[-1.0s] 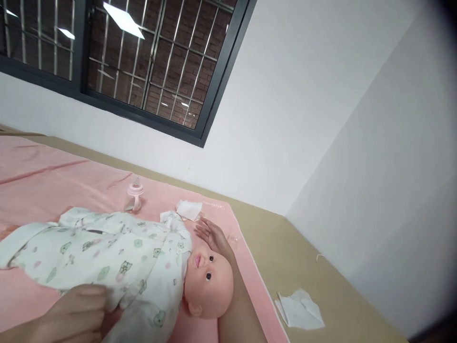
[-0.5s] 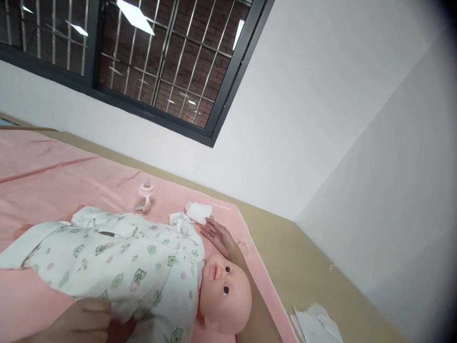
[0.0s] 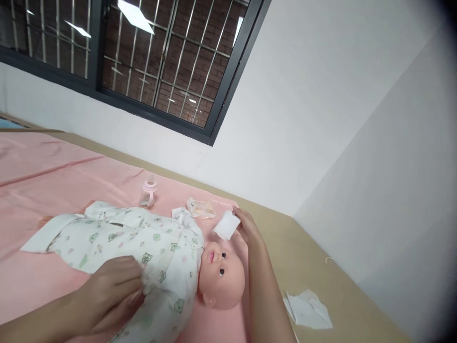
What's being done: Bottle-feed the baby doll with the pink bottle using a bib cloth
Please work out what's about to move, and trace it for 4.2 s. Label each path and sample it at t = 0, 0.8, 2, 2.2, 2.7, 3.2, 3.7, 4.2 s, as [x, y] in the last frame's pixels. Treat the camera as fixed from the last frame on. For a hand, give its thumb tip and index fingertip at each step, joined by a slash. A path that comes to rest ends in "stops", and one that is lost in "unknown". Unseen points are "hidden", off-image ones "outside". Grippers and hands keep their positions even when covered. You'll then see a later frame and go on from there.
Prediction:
white folded tissue cloth: [226, 226] [212, 268] [202, 262] [201, 273] [197, 276] [192, 269] [195, 266] [200, 258]
left hand: [134, 288]/[137, 301] [214, 267]/[212, 254] [212, 249]/[200, 242] [210, 258]/[199, 250] [202, 257]/[196, 251] [198, 251]/[195, 247] [197, 245]/[204, 248] [198, 241]/[212, 240]
right hand: [231, 207]/[234, 216] [219, 249]/[219, 233] [215, 230]/[218, 232] stops

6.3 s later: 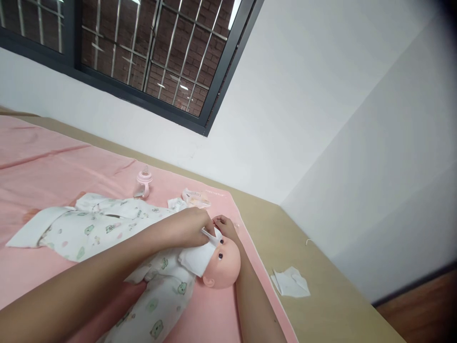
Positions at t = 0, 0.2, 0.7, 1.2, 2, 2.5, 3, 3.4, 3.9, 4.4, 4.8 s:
white folded tissue cloth: [199, 255] [198, 257] [196, 261] [195, 261] [196, 252] [199, 250] [201, 251] [199, 260] [200, 254] [198, 235] [202, 201]
left hand: [202, 237]/[213, 241] [204, 240]/[209, 245] [202, 243]/[200, 236] [198, 241]/[199, 237] [199, 233]/[200, 236] [204, 231]/[209, 236] [210, 234]/[216, 237] [206, 241]/[208, 247] [207, 235]/[209, 244] [205, 220]/[208, 222] [193, 206]/[203, 193]

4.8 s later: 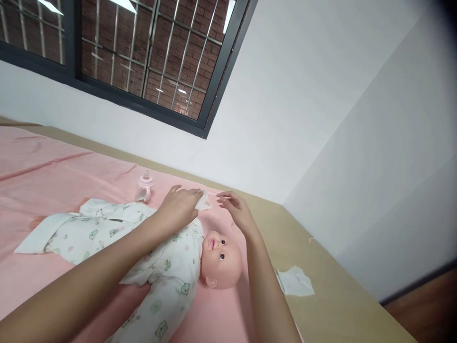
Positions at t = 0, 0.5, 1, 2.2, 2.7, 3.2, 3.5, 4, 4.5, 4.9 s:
white folded tissue cloth: [202, 203] [206, 209] [224, 227] [197, 194] [199, 198] stops
pink baby bottle: [144, 188] [144, 188] [144, 188] [144, 188] [144, 188] [143, 185] [143, 184] [142, 186] [145, 179] [178, 170]
clear bottle cap: [235, 227] hidden hidden hidden hidden [241, 217] [240, 223] [235, 225] [237, 227] [245, 204]
left hand: [193, 208]/[203, 195] [195, 214]/[202, 192] [151, 173]/[149, 170] [135, 171]/[133, 168] [141, 178]/[137, 171] [142, 191]/[145, 173] [142, 192]/[144, 176] [144, 192]/[146, 178] [148, 182]/[145, 169] [178, 175]/[176, 154]
right hand: [221, 198]/[217, 198] [218, 201]/[214, 204] [235, 221]/[224, 222] [206, 198]/[203, 186] [215, 200]/[210, 194] [241, 216]/[238, 212] [239, 217]/[240, 218] [233, 220]/[240, 218] [232, 228]/[249, 224] [240, 205]/[246, 199]

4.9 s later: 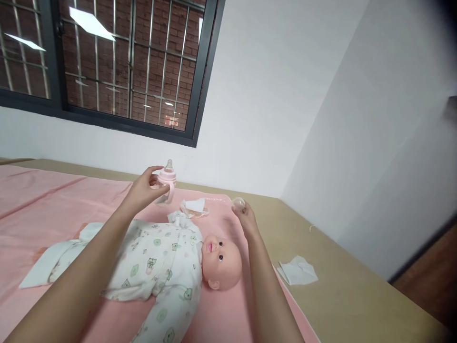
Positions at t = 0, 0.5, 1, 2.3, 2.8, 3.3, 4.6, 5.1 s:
pink baby bottle: [166, 184] [196, 201] [195, 201] [237, 219] stops
clear bottle cap: [239, 204] [213, 189] [209, 191] [243, 211] stops
left hand: [169, 188]/[164, 168] [196, 211]/[198, 183] [195, 212]/[196, 181] [223, 278]/[243, 284] [235, 288]/[241, 285] [236, 272]/[231, 279] unknown
right hand: [233, 206]/[239, 199] [206, 198]/[216, 176] [196, 206]/[209, 178] [237, 216]/[243, 204] [236, 216]/[243, 204] [237, 216]/[243, 204] [236, 213]/[248, 202] [225, 222]/[219, 217]

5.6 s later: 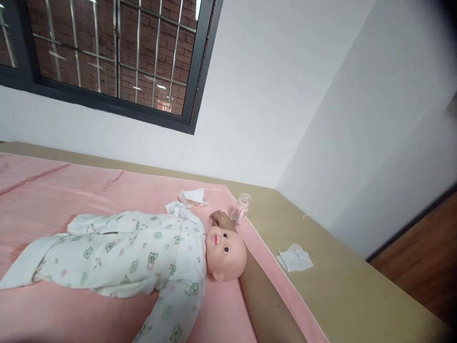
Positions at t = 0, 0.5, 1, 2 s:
right hand: [215, 221]/[208, 217] [216, 220]/[210, 217] [216, 220]/[210, 215] [225, 213]/[217, 211]

